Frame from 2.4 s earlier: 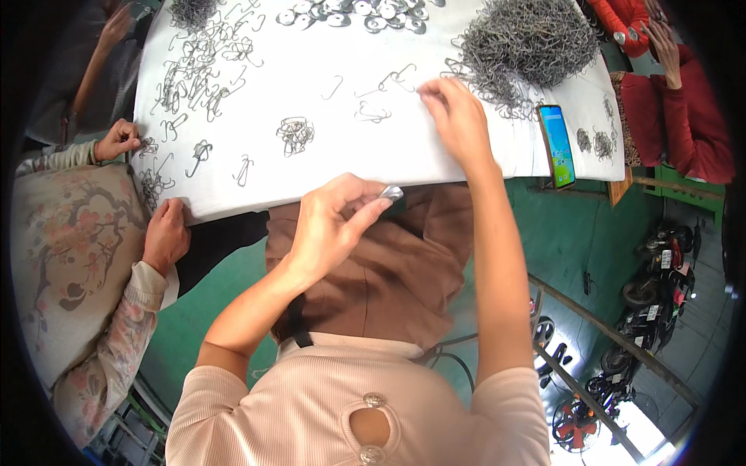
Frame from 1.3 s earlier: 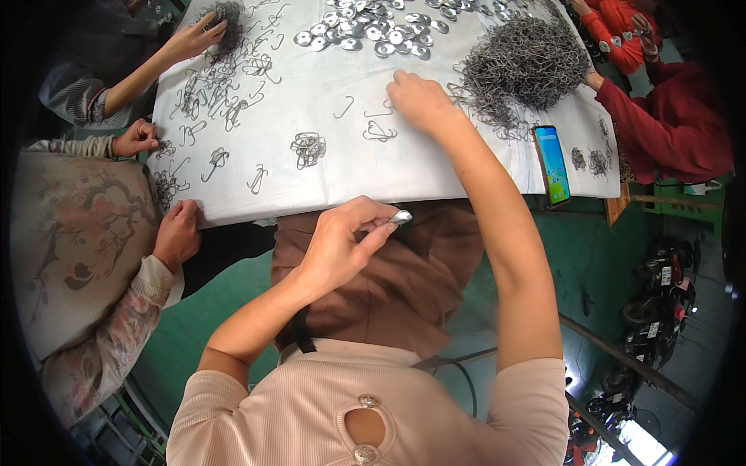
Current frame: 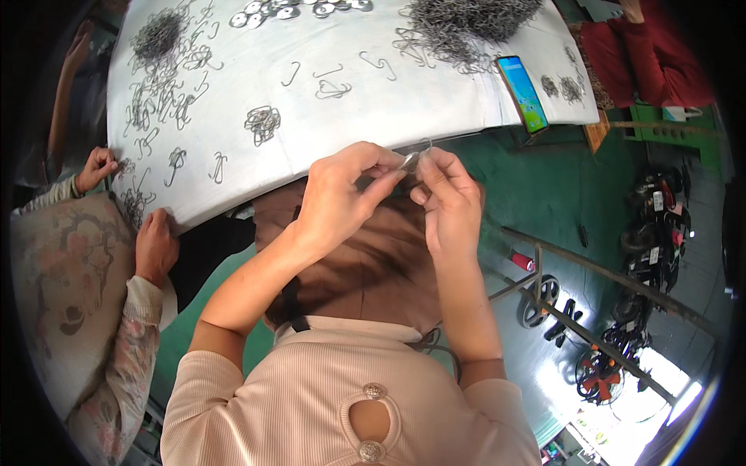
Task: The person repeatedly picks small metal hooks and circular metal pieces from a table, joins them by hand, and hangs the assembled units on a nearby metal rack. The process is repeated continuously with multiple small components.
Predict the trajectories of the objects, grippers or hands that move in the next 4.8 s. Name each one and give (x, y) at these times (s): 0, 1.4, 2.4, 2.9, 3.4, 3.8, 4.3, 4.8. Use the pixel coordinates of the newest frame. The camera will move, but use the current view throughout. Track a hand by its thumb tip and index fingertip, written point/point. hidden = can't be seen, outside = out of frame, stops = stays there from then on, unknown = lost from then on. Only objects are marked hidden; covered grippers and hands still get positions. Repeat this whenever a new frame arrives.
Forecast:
long chain of metal discs and hooks: (408, 162) hidden outside outside hidden hidden hidden hidden
left hand: (393, 177)/(394, 160) (412, 118)/(433, 130) (402, 117)/(408, 125) (401, 112)/(407, 121) (407, 121)/(411, 130) (415, 139)/(428, 142) (360, 153)/(374, 142) (321, 14)/(315, 11)

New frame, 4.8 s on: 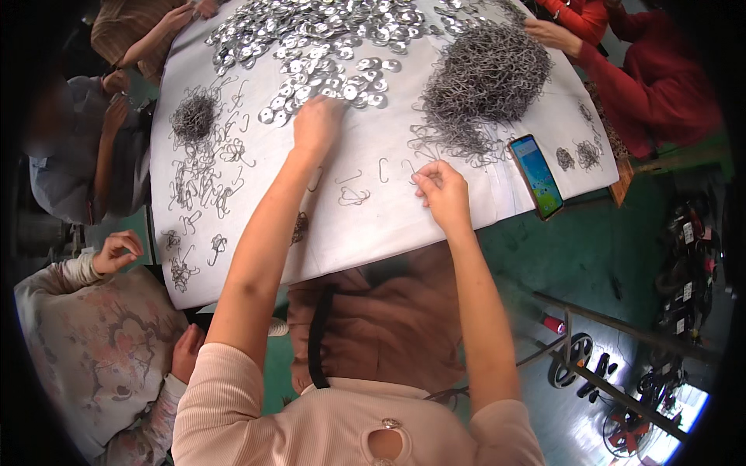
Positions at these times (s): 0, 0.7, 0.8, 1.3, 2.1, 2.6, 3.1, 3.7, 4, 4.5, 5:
wire hook: (409, 170) (477, 203) (508, 213) (557, 426) outside outside outside outside hidden hidden hidden
round metal disc: hidden (464, 198) (489, 217) (545, 411) outside outside outside outside outside hidden hidden
left hand: (343, 108)/(337, 104) (450, 209)/(448, 201) (471, 228)/(471, 219) (529, 396)/(544, 395) (486, 464)/(487, 465) outside outside outside (507, 459)/(512, 458) (510, 300)/(520, 300) (342, 184)/(348, 176)
right hand: (413, 177)/(419, 175) (483, 210)/(478, 203) (507, 229)/(501, 222) (546, 428)/(550, 420) outside outside outside outside (459, 462)/(454, 464) (483, 286)/(488, 279) (386, 179)/(391, 173)

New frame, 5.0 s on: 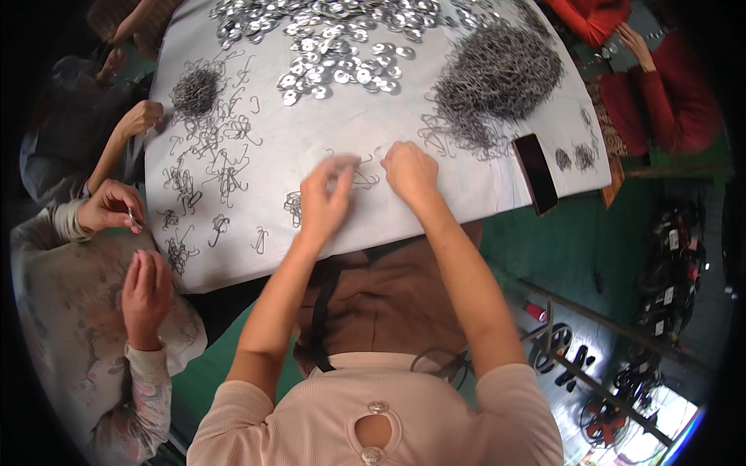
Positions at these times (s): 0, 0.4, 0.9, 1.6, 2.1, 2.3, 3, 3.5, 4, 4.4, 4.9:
short chain of metal discs and hooks: hidden hidden hidden hidden hidden hidden hidden (380, 163) (396, 168) (357, 183) (344, 164)
wire hook: (380, 151) (402, 168) (420, 156) (427, 158) (427, 155) (426, 157) (392, 159) (388, 150) (407, 153) (362, 162) hidden
round metal disc: hidden hidden hidden hidden hidden hidden (352, 181) (351, 176) (350, 172) (342, 157) (343, 159)
left hand: (349, 167)/(354, 159) (399, 60)/(394, 40) (343, 106)/(345, 100) (365, 158)/(359, 154) (281, 212)/(278, 208) (340, 152)/(330, 141) (342, 146)/(341, 131) (373, 177)/(370, 147) (347, 182)/(337, 168) (335, 155)/(333, 148) (333, 160)/(331, 150)
right hand: (389, 163)/(393, 158) (406, 172)/(406, 172) (422, 162)/(418, 155) (428, 161)/(428, 155) (428, 159)/(427, 154) (428, 161)/(427, 156) (395, 162)/(390, 160) (389, 153)/(385, 153) (405, 166)/(403, 162) (365, 179)/(362, 178) (350, 175)/(351, 169)

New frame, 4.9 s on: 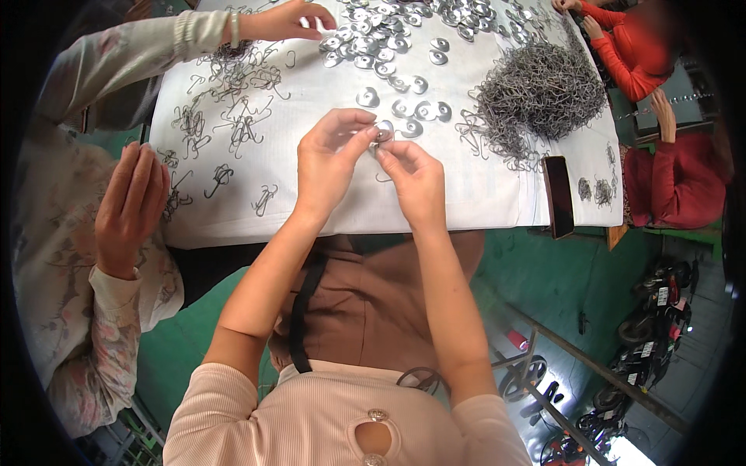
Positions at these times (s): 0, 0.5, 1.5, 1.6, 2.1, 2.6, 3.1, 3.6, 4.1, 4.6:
short chain of metal discs and hooks: (380, 137) (323, 117) (418, 124) (422, 128) (403, 117) (333, 91) (326, 111) (418, 130) (479, 236) (430, 266)
round metal disc: (367, 98) (367, 98) (370, 99) (385, 101) (403, 107) hidden hidden hidden hidden hidden
wire hook: (359, 129) (359, 129) hidden hidden hidden (360, 131) (381, 132) (442, 99) hidden hidden
round metal disc: hidden hidden hidden hidden hidden hidden hidden hidden (410, 125) (395, 151)
left hand: (371, 129)/(371, 119) (314, 115)/(311, 103) (367, 104)/(358, 95) (379, 103)/(373, 94) (400, 98)/(406, 89) (331, 66)/(339, 56) (319, 94)/(325, 71) (411, 126)/(413, 110) (409, 130)/(408, 117) (401, 155)/(400, 140)
right hand: (383, 151)/(384, 146) (384, 145)/(391, 141) (435, 121)/(435, 119) (441, 122)/(439, 118) (415, 125)/(416, 118) (373, 127)/(375, 122) (376, 134)/(374, 133) (440, 110)/(438, 109) (496, 242)/(504, 237) (434, 276)/(441, 272)

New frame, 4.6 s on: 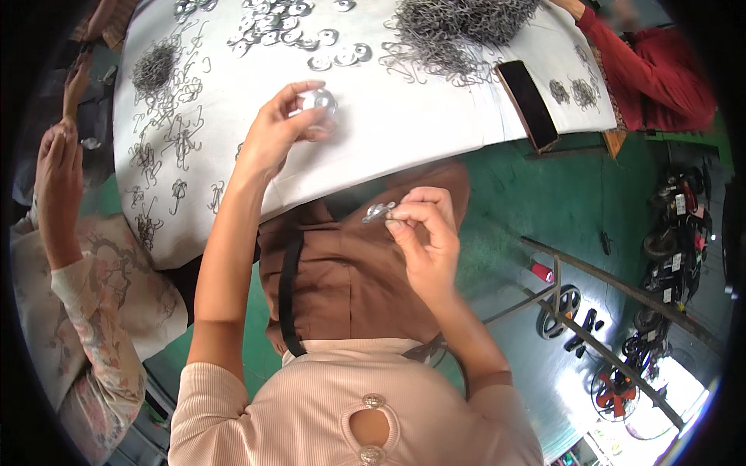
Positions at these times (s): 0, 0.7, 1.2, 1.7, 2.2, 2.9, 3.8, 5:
short chain of metal discs and hooks: (379, 212) (374, 187) (371, 181) (358, 190) (358, 190) (356, 198) (349, 192) (358, 186)
round metal disc: (318, 107) (374, 180) hidden hidden hidden hidden hidden hidden
wire hook: hidden hidden hidden (360, 85) (369, 185) hidden hidden hidden
round metal disc: (319, 63) (319, 63) (319, 63) (319, 63) (319, 63) (323, 57) (347, 187) hidden
left hand: (323, 109)/(322, 95) (369, 184)/(370, 168) (363, 190)/(364, 175) (350, 198)/(350, 186) (350, 199)/(346, 189) (326, 62)/(321, 55) (348, 178)/(350, 174) (349, 195)/(345, 178)
right hand: (388, 221)/(392, 215) (378, 200)/(384, 195) (414, 96)/(420, 90) (361, 88)/(366, 84) (373, 190)/(374, 186) (368, 207)/(375, 202) (402, 131)/(406, 130) (365, 189)/(368, 187)

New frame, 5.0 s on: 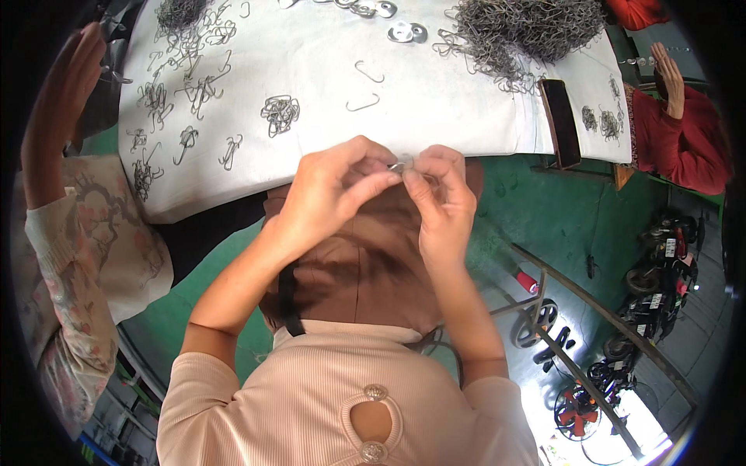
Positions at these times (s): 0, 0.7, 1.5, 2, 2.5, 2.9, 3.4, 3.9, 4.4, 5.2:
short chain of metal discs and hooks: (397, 168) (384, 180) (386, 169) (374, 182) (370, 195) (378, 189) (385, 190) (387, 183) (396, 179) (398, 177)
round metal disc: (400, 33) (390, 104) (386, 165) hidden hidden hidden hidden hidden hidden hidden
wire hook: (368, 72) (368, 72) (368, 72) (368, 72) (368, 72) (357, 53) (406, 173) (402, 172) (409, 167) hidden
left hand: (386, 175)/(383, 156) (393, 104)/(391, 104) (373, 175)/(390, 157) (367, 190)/(381, 174) (360, 205)/(375, 187) (369, 199)/(376, 179) (370, 201)/(376, 178) (380, 197)/(381, 176) (388, 195)/(394, 174) (384, 114)/(381, 112)
right hand: (405, 173)/(408, 170) (390, 189)/(398, 183) (387, 188)/(394, 184) (480, 72)/(503, 57) (406, 70)/(408, 67) (368, 59)/(375, 54) (406, 182)/(405, 175) (399, 185)/(400, 182) (407, 180)/(410, 177) (408, 186)/(412, 184)

